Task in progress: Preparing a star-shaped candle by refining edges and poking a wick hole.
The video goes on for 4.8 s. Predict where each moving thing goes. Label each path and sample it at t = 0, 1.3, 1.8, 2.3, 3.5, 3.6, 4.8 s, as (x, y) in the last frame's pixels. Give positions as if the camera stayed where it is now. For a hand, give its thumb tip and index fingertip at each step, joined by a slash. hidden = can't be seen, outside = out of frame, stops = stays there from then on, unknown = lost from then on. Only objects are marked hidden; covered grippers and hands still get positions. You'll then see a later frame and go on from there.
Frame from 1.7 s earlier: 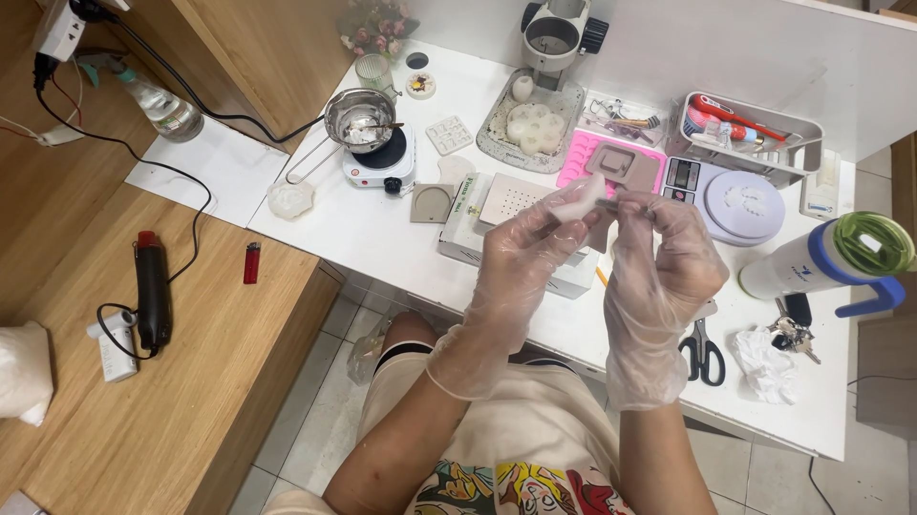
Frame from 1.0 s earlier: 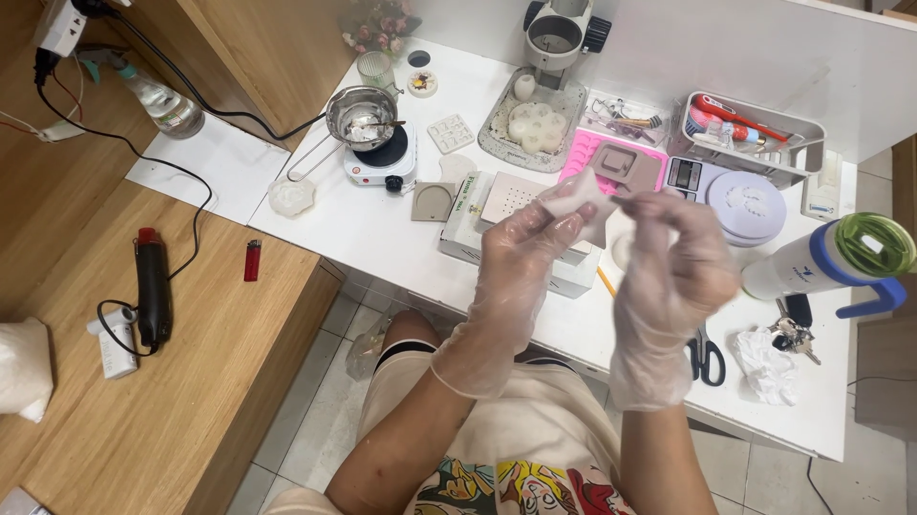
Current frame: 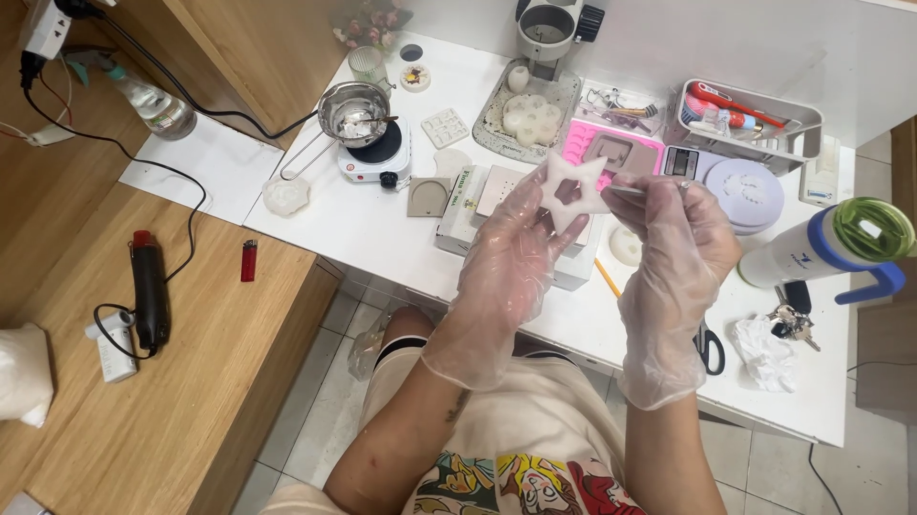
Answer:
white star-shaped candle: (572, 192) (567, 189) (570, 189) (580, 186) (559, 200) (559, 197) (570, 219)
left hand: (529, 186)/(555, 164) (515, 187)/(549, 163) (519, 185)/(552, 161) (534, 186)/(560, 158) (516, 198)/(545, 180) (515, 198)/(542, 179) (556, 211)/(570, 195)
right hand: (665, 185)/(646, 184) (656, 184)/(634, 185) (656, 187)/(636, 182) (639, 197)/(641, 181) (653, 201)/(644, 183) (623, 207)/(606, 196) (591, 195)/(573, 225)

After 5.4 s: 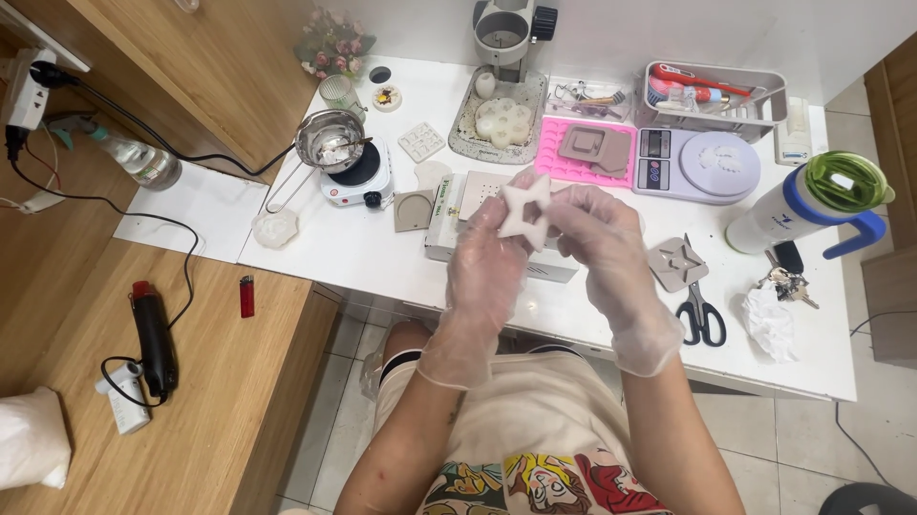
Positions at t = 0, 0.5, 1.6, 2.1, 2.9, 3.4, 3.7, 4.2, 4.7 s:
white star-shaped candle: (527, 212) (513, 220) (517, 209) (521, 203) (525, 203) (553, 217) (553, 214) (545, 214) (543, 205)
thin metal tool: hidden hidden hidden hidden (608, 194) (598, 197) (594, 197) (587, 198) (566, 200)
left hand: (493, 196)/(527, 175) (528, 225)/(508, 182) (458, 194)/(511, 180) (484, 200)/(509, 178) (483, 197)/(511, 175) (511, 205)/(548, 191) (504, 202)/(541, 188) (508, 203)/(541, 186) (514, 206)/(546, 180)
right hand: (555, 211)/(548, 207) (550, 210)/(529, 219) (554, 204)/(541, 199) (561, 207)/(557, 183) (583, 196)/(582, 175) (577, 199)/(570, 186) (600, 190)/(600, 171) (594, 189)/(584, 180) (566, 198)/(567, 195)

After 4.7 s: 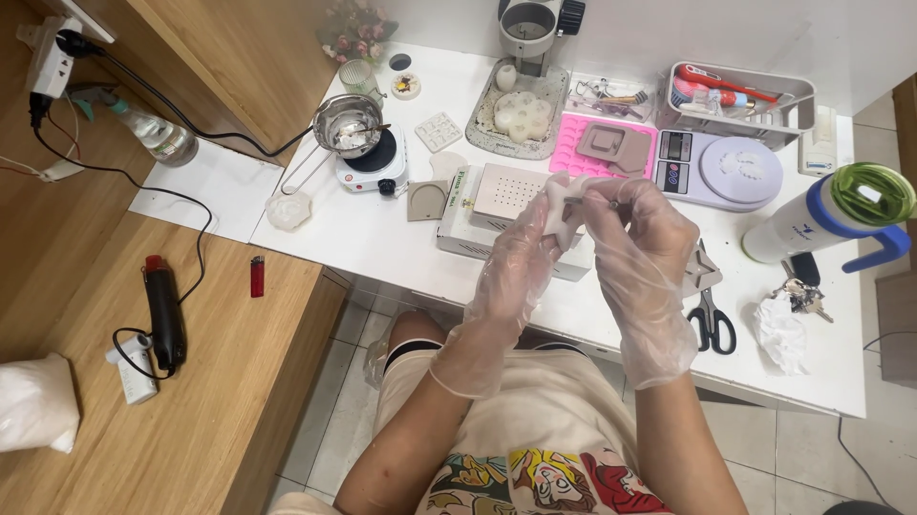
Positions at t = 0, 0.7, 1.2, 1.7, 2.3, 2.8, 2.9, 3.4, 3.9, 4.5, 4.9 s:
white star-shaped candle: (563, 205) (559, 205) (559, 206) (560, 209) (550, 200) (545, 196) (544, 196) (542, 196) (542, 199) (551, 203) (559, 207)
thin metal tool: (589, 200) (580, 201) (605, 194) (631, 186) (578, 205) (561, 205) (560, 206) (558, 205) (557, 207) (621, 189) (598, 189)
left hand: (535, 203)/(567, 180) (539, 207)/(564, 181) (538, 211)/(565, 183) (502, 192)/(552, 190) (492, 191)/(542, 179) (496, 193)/(544, 172) (498, 196)/(544, 170) (500, 198)/(539, 179) (503, 199)/(539, 184) (493, 194)/(543, 180) (511, 200)/(552, 182)
right hand: (589, 198)/(590, 195) (579, 200)/(579, 195) (580, 201)/(579, 196) (638, 182)/(641, 176) (586, 204)/(578, 199) (554, 216)/(559, 206) (553, 217)/(558, 207) (553, 216)/(556, 208) (550, 217)/(550, 212) (643, 182)/(630, 183) (605, 191)/(603, 186)

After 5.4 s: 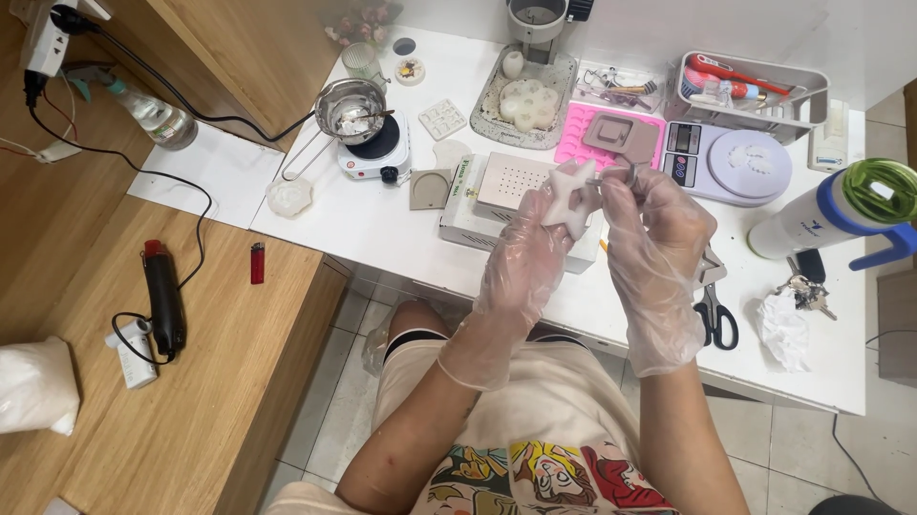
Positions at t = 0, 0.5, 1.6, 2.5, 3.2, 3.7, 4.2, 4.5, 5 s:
white star-shaped candle: (570, 199) (571, 199) (564, 190) (560, 190) (557, 182) (548, 184) (551, 184) (536, 180) (542, 181)
thin metal tool: (605, 179) (603, 181) (605, 187) (601, 190) (583, 203) (574, 201) (581, 203) (653, 185) (655, 190)
left hand: (528, 192)/(569, 171) (532, 192)/(571, 172) (513, 184)/(556, 163) (510, 184)/(553, 164) (506, 182)/(546, 157) (506, 185)/(540, 163) (500, 183)/(538, 161) (486, 178)/(518, 163) (491, 180)/(524, 161)
right hand: (608, 182)/(604, 180) (607, 181)/(597, 180) (609, 191)/(611, 185) (607, 194)/(607, 185) (584, 205)/(586, 202) (571, 206)/(573, 199) (582, 205)/(580, 199) (677, 183)/(662, 184) (681, 186)/(661, 178)

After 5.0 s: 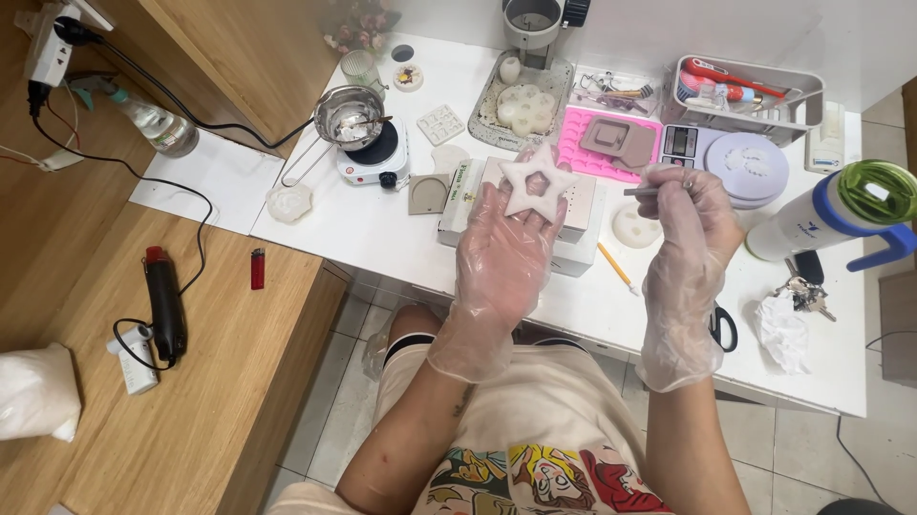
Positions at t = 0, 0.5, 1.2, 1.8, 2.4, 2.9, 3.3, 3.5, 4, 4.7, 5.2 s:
white star-shaped candle: (537, 183) (544, 187) (559, 190) (564, 195) (572, 212) (570, 218) stops
thin metal tool: (649, 190) (635, 192) (646, 173) (620, 191) (608, 205) (606, 217) (613, 216) (611, 219) (613, 220) (614, 205) (608, 213)
left hand: (487, 183)/(520, 163) (493, 186)/(529, 162) (519, 186)/(554, 161) (525, 188)/(559, 161) (535, 193)/(575, 177) (536, 195)/(577, 186) (539, 197)/(585, 188) (538, 197)/(581, 189) stops
right hand: (675, 186)/(655, 178) (656, 186)/(640, 176) (679, 175)/(679, 176) (642, 195)/(642, 186) (626, 208)/(624, 197) (617, 220)/(617, 210) (629, 213)/(629, 203) (622, 223)/(621, 213) (624, 221)/(624, 212) (627, 211)/(629, 198) (620, 216)/(620, 207)

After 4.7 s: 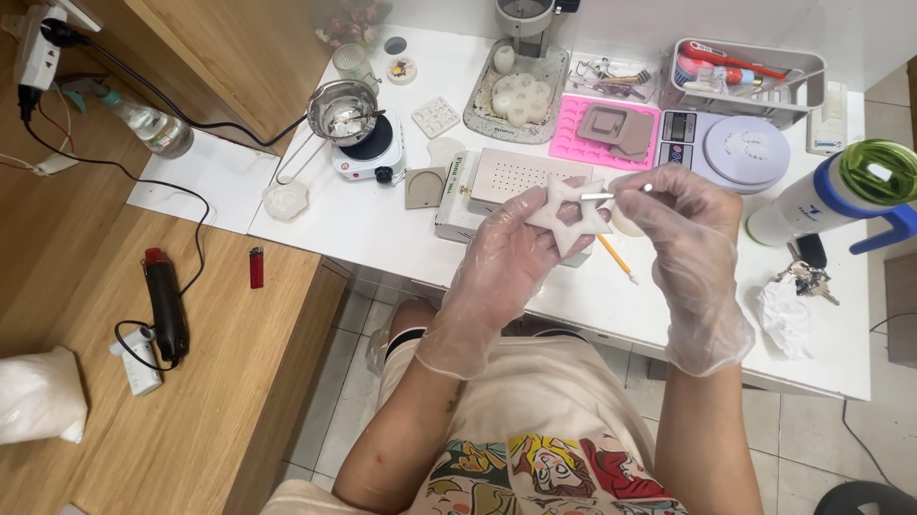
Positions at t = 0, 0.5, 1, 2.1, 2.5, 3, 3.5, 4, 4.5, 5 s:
white star-shaped candle: (569, 213) (567, 213) (566, 212) (556, 195) (554, 188) (565, 192) (563, 189) (563, 192) (569, 198) (569, 197)
thin metal tool: (609, 196) (603, 204) (604, 205) (666, 176) (650, 198) (625, 231) (644, 168) (630, 189) (594, 195) (589, 200)
left hand: (533, 190)/(568, 181) (533, 191)/(571, 182) (530, 191)/(569, 181) (515, 183)/(547, 167) (491, 178)/(541, 169) (509, 186)/(562, 160) (513, 185)/(552, 162) (502, 184)/(551, 163) (530, 189)/(571, 163) (526, 186)/(567, 166)
right hand: (622, 202)/(623, 189) (615, 208)/(615, 198) (615, 209)/(614, 200) (723, 164)/(694, 168) (725, 182)/(675, 196) (660, 194)/(634, 182) (681, 177)/(679, 173) (650, 190)/(658, 182) (599, 198)/(611, 190) (596, 199)/(603, 193)

